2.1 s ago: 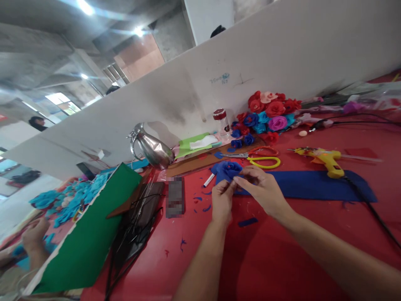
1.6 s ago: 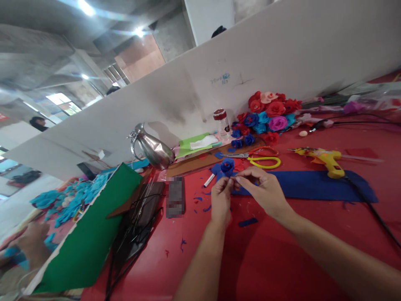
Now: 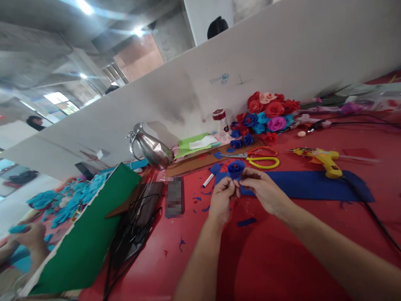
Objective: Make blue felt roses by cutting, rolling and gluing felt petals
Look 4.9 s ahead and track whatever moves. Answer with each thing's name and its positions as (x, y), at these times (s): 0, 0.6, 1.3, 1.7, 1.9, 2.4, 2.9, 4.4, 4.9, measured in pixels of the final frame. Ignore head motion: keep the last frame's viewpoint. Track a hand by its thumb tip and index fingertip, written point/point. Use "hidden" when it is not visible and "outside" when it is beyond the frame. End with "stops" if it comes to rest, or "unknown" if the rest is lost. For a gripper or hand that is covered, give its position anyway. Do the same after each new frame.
blue felt rose: (236, 169) (241, 172) (245, 176) (241, 174) (237, 170) (233, 167) (228, 166) (219, 170) (219, 170)
yellow hot glue gun: (324, 160) (324, 160) (324, 160) (324, 160) (324, 160) (324, 160) (323, 159) (246, 172) (244, 175)
left hand: (237, 179)/(236, 189) (238, 183)/(234, 183) (239, 186)/(234, 185) (236, 184)/(232, 184) (234, 182)/(230, 182) (231, 178)/(227, 179) (229, 177)/(226, 177) (222, 179)/(222, 178) (223, 179)/(223, 178)
right hand: (238, 182)/(239, 180) (235, 184)/(237, 179) (261, 159)/(257, 160) (251, 162)/(251, 165) (244, 168)/(247, 171) (243, 169)/(242, 172) (321, 160)/(325, 161) (241, 178)/(247, 184) (239, 181)/(242, 185)

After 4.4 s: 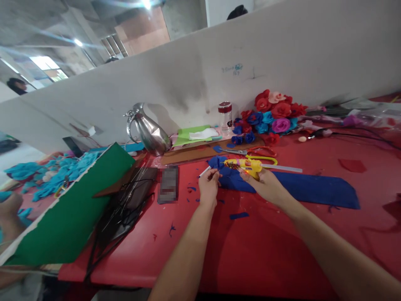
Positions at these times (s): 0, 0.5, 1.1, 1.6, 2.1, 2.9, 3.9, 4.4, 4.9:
right hand: (240, 173)/(244, 180) (238, 175)/(239, 181) (239, 176)/(241, 183) (240, 176)/(241, 181) (241, 174)/(241, 177) (242, 174)/(241, 175) (243, 171)/(240, 171) (242, 173)/(243, 176) (243, 172)/(241, 172)

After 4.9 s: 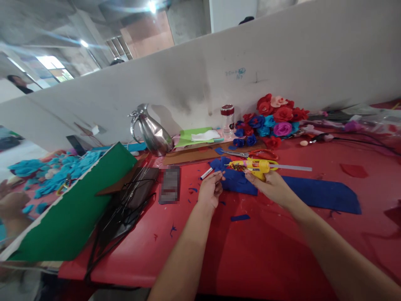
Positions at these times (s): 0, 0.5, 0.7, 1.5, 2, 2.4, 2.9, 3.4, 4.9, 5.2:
right hand: (245, 174)/(243, 174) (245, 176)/(244, 177) (246, 174)/(247, 178) (245, 174)/(254, 181) (246, 173)/(251, 179) (245, 175)/(243, 176) (245, 176)/(242, 178) (244, 177)/(242, 179) (243, 177)/(241, 178) (245, 176)/(245, 179)

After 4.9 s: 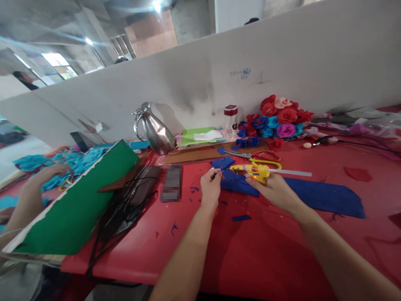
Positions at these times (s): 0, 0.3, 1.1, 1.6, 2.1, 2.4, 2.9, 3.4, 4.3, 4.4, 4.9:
yellow hot glue gun: (258, 171) (259, 170) (260, 170) (299, 172) (326, 173) (338, 173) stops
scissors with yellow and orange handles: (256, 158) (256, 158) (256, 158) (256, 158) (256, 158) (256, 158) (255, 160) (256, 165) (259, 184) stops
left hand: (220, 173)/(224, 173) (220, 173)/(223, 175) (222, 174)/(224, 178) (228, 172)/(224, 171) (232, 172)/(226, 173) (227, 172)/(221, 172) (223, 170)/(217, 173) (218, 168)/(213, 169) stops

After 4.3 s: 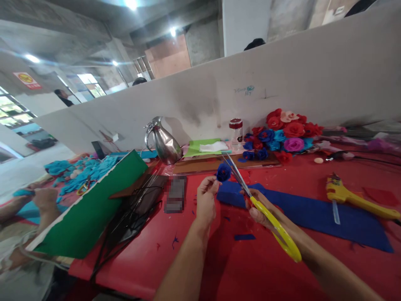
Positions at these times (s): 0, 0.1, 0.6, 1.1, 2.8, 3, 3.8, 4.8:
blue felt rose: (224, 172) (224, 172) (225, 173) (227, 173) (217, 171) (216, 171) (209, 172) (208, 172)
left hand: (221, 182)/(217, 182) (221, 182)/(218, 182) (222, 183)/(219, 183) (223, 183)/(220, 184) (215, 180)/(211, 182) (214, 179)/(211, 181) (208, 177)/(205, 178) (208, 177)/(205, 177)

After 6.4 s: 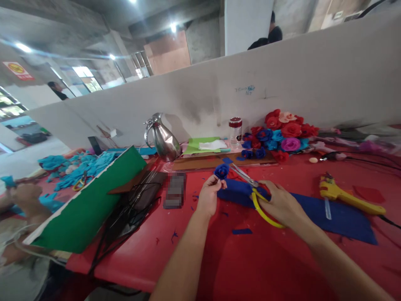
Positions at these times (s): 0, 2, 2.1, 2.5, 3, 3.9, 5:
blue felt rose: (221, 172) (247, 179) (252, 179) (243, 185) (236, 187) (247, 187) (243, 183)
scissors with yellow and orange handles: (258, 191) (270, 188) stops
left hand: (224, 180)/(221, 185) (255, 195)/(254, 202) (254, 195)/(250, 195) (250, 196)/(250, 196) (236, 193)/(238, 201) (235, 192)/(238, 194) (243, 193)/(241, 195)
right hand: (255, 194)/(257, 184) (247, 190)/(248, 198) (249, 190)/(248, 197) (244, 196)/(244, 202) (259, 186)/(258, 194) (257, 190)/(259, 196) (254, 190)/(254, 191)

